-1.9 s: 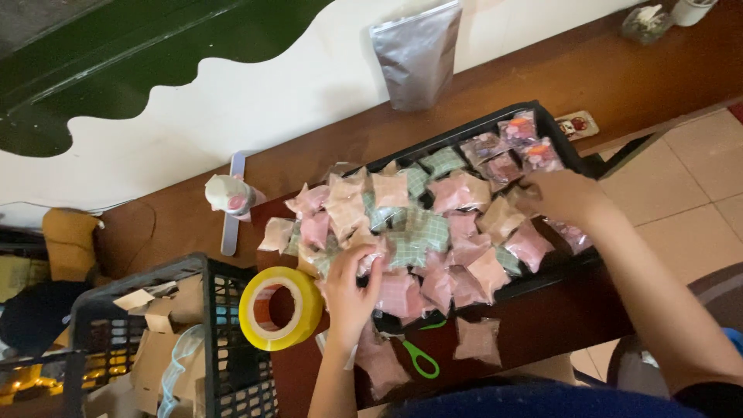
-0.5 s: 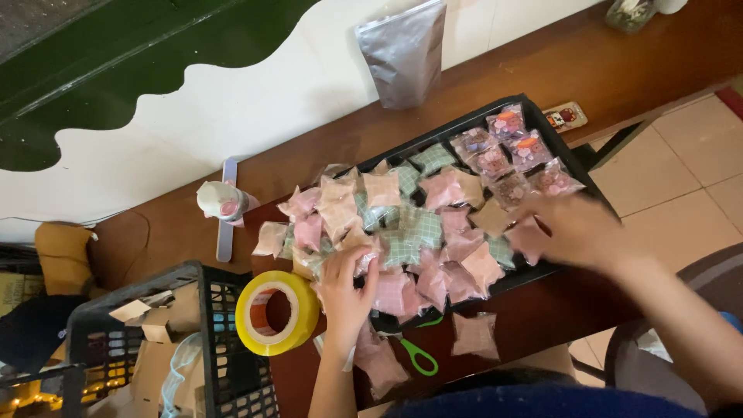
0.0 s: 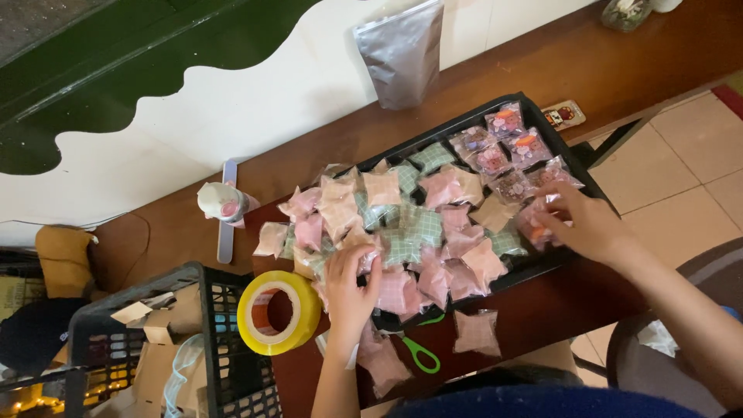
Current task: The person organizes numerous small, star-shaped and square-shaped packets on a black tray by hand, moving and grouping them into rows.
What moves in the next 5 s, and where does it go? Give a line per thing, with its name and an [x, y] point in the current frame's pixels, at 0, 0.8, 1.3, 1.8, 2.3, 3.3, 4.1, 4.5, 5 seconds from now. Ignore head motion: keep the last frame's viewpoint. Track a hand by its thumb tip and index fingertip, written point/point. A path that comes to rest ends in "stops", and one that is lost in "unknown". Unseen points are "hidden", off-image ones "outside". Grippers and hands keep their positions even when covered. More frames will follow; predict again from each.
beige-backed decorated packet: [466, 186] [466, 186] [471, 189] [479, 176] [444, 151] [441, 156] stops
beige-backed decorated packet: [493, 212] [493, 212] [493, 212] [493, 212] [493, 212] [470, 177] [465, 181] stops
green checked packet: [506, 242] [506, 242] [506, 242] [506, 242] [506, 242] [506, 242] [506, 242] [501, 239] [500, 197]
pale pink packet: [440, 187] [440, 187] [452, 194] [443, 196] [437, 202] stops
left hand: [378, 259]/[370, 250] [380, 260]/[372, 251] [465, 215]/[451, 170] [443, 209]/[441, 178] [437, 215]/[434, 190] [437, 213]/[432, 185] stops
right hand: [537, 215]/[539, 195] [546, 199]/[546, 201] [469, 204]/[456, 169] [481, 187]/[483, 162] [453, 158]/[441, 148] [481, 182]/[458, 167] [464, 196]/[472, 172] [508, 253]/[484, 215] [505, 204]/[507, 190]

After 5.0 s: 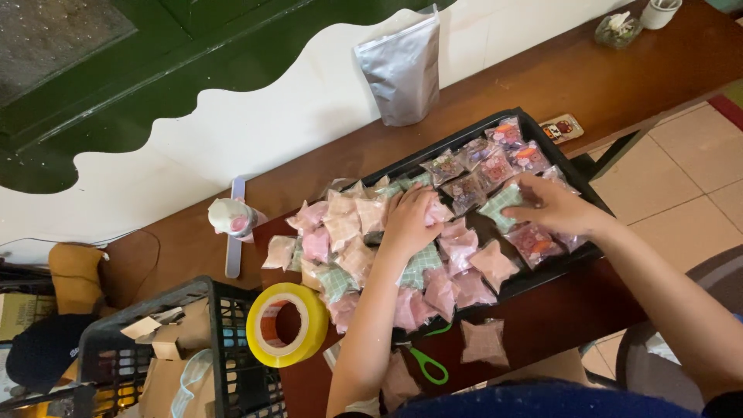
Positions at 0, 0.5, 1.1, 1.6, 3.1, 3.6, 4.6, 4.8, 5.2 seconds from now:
green checked packet: [503, 207] [484, 220] stops
peach star-shaped packet: [493, 265] [493, 265] [493, 265] [501, 259] [509, 260] stops
pink star-shaped packet: hidden hidden hidden hidden [473, 161] [451, 168] [466, 166] stops
green checked packet: [412, 182] [412, 182] [412, 182] [412, 182] [412, 182] [426, 179] stops
left hand: [438, 222]/[434, 195] [440, 222]/[435, 196] [440, 223]/[436, 195] [440, 222]/[435, 195] [456, 221]/[436, 181] [433, 198]/[412, 173] [414, 195]/[417, 178] [421, 196]/[425, 176] [436, 208]/[427, 202]
right hand: [508, 214]/[510, 201] [490, 237]/[489, 227] [499, 274]/[480, 243] [506, 287]/[502, 262] [490, 169]/[491, 152] [466, 173]/[467, 158] [477, 169]/[481, 155] stops

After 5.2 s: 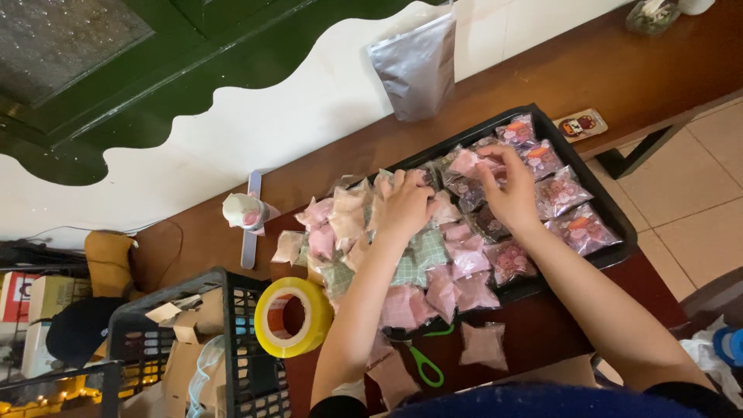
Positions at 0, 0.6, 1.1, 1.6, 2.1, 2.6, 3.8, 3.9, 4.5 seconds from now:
pink star-shaped packet: [467, 164] [462, 166] [459, 168] [459, 167] [457, 219] [460, 200] [451, 230] [451, 234] hidden
pink checked packet: [457, 232] [457, 232] [457, 232] [448, 218] [453, 225] [457, 231] stops
pink star-shaped packet: [468, 255] [468, 255] [468, 255] [468, 255] [474, 261] [471, 262] [472, 254] [470, 254] [480, 195]
pink square packet: [476, 291] [476, 291] [476, 291] [476, 291] [476, 291] [476, 291] hidden hidden [439, 230]
left hand: [437, 206]/[429, 200] [445, 215]/[441, 213] [457, 236]/[452, 230] [459, 221]/[439, 213] [472, 269]/[476, 252] [472, 276]/[468, 264] [435, 223]/[430, 207] [438, 218]/[432, 206] [454, 239]/[437, 200]
right hand: [480, 165]/[484, 152] [476, 168]/[480, 155] [473, 170]/[475, 156] [473, 169]/[476, 156] [460, 204]/[444, 207] [467, 188]/[455, 191] [470, 260]/[481, 242] [469, 257]/[469, 240] [487, 205]/[490, 188]

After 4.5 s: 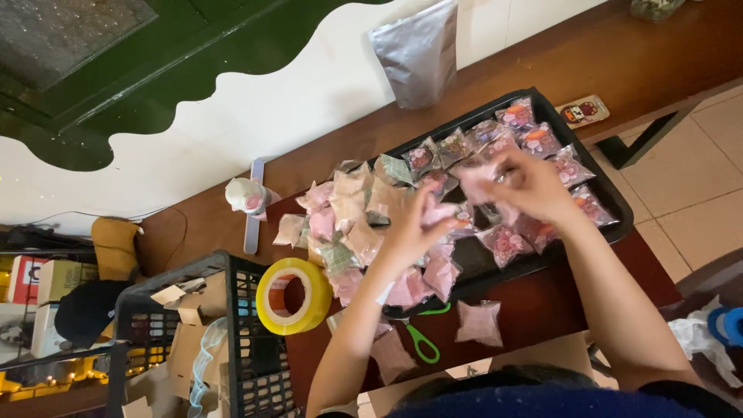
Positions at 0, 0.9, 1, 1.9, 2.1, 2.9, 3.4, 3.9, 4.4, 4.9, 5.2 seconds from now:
pink star-shaped packet: [481, 180] [510, 151] [509, 151] [524, 130] [521, 117] [520, 140] [512, 165] hidden hidden hidden hidden
pink square packet: [439, 215] [481, 261] [479, 263] stops
green checked packet: [428, 226] [428, 226] [428, 226] [428, 226] [428, 226] [428, 226] [428, 226] [428, 226] [475, 174] [560, 200] [553, 205]
left hand: [454, 223]/[438, 185] [478, 276]/[480, 262] [479, 278]/[480, 261] [455, 189]/[424, 155] [442, 191]/[418, 156] [412, 261]/[396, 232] [421, 266]/[405, 240] [418, 263]/[412, 252] [417, 262]/[408, 241] [418, 261]/[410, 245] [416, 262]/[409, 248]
right hand: [487, 190]/[490, 174] [508, 155]/[524, 141] [509, 154]/[525, 139] [528, 139]/[535, 130] [515, 122]/[521, 121] [532, 137]/[536, 111] [516, 183]/[520, 157] [464, 223]/[454, 204] [480, 183]/[469, 173] [567, 198]/[583, 166] [432, 222]/[424, 201]

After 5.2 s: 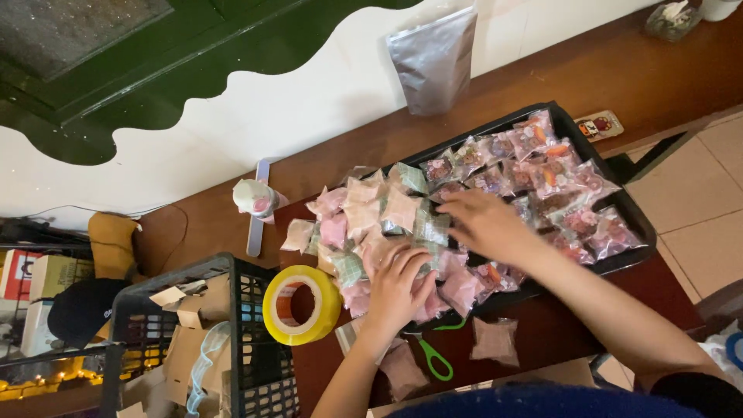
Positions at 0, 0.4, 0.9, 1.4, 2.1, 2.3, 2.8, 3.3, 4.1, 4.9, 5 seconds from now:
green checked packet: [432, 228] [437, 231] [474, 167] hidden hidden hidden hidden hidden hidden hidden hidden
peach star-shaped packet: [399, 209] [399, 209] [399, 209] [399, 209] [453, 195] [469, 174] [469, 174] [469, 174] [465, 177] [511, 192] [520, 195]
left hand: [435, 274]/[428, 259] [437, 273]/[429, 261] [437, 274]/[430, 260] [436, 274]/[429, 261] [437, 274]/[429, 261] [436, 274]/[430, 260] [439, 273]/[430, 259] [439, 273]/[431, 258] [440, 274]/[431, 259] [434, 272]/[429, 252] [433, 271]/[424, 239]
right hand: [452, 234]/[445, 211] [442, 245]/[440, 226] [475, 182]/[467, 170] [433, 206]/[425, 179] [470, 205]/[453, 196] [476, 234]/[472, 220] [457, 252]/[449, 234] [491, 218]/[485, 186] [473, 187]/[463, 167] [476, 224]/[471, 204] [436, 270]/[430, 240]

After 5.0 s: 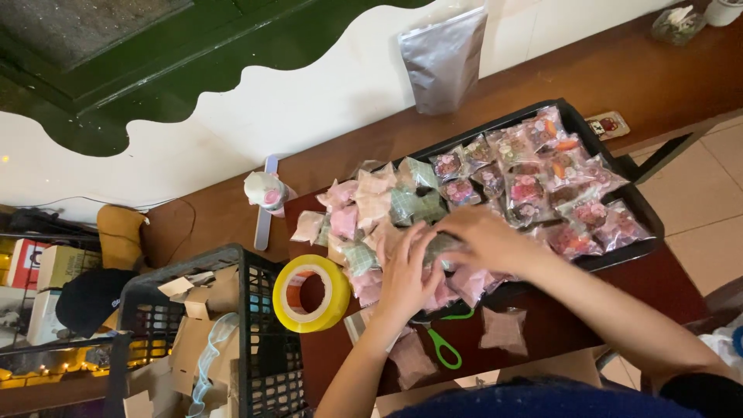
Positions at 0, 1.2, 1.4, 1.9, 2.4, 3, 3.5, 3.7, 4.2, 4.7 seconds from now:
green checked packet: [442, 247] [507, 229] hidden hidden hidden hidden hidden hidden hidden hidden
green checked packet: [417, 175] [417, 175] [417, 175] [437, 165] [469, 156] [468, 157] [471, 158] stops
pink star-shaped packet: [460, 253] [460, 253] [460, 253] [460, 253] [460, 253] [460, 253] [460, 247] [458, 230] [488, 195] [478, 192]
left hand: [440, 262]/[432, 231] [448, 269]/[440, 267] [454, 276]/[441, 261] [451, 263]/[443, 250] [458, 245]/[458, 219] [455, 222]/[456, 206] [453, 255]/[441, 237] [458, 241]/[447, 226] [486, 215]/[485, 184] [490, 288]/[469, 246]
right hand: [443, 262]/[438, 232] [497, 242]/[495, 226] [439, 204]/[436, 183] [444, 166]/[445, 144] [472, 151]/[478, 134] [475, 146]/[477, 129] [477, 146]/[475, 133] [495, 134]/[490, 123] [498, 139]/[496, 124] [496, 143]/[492, 132]

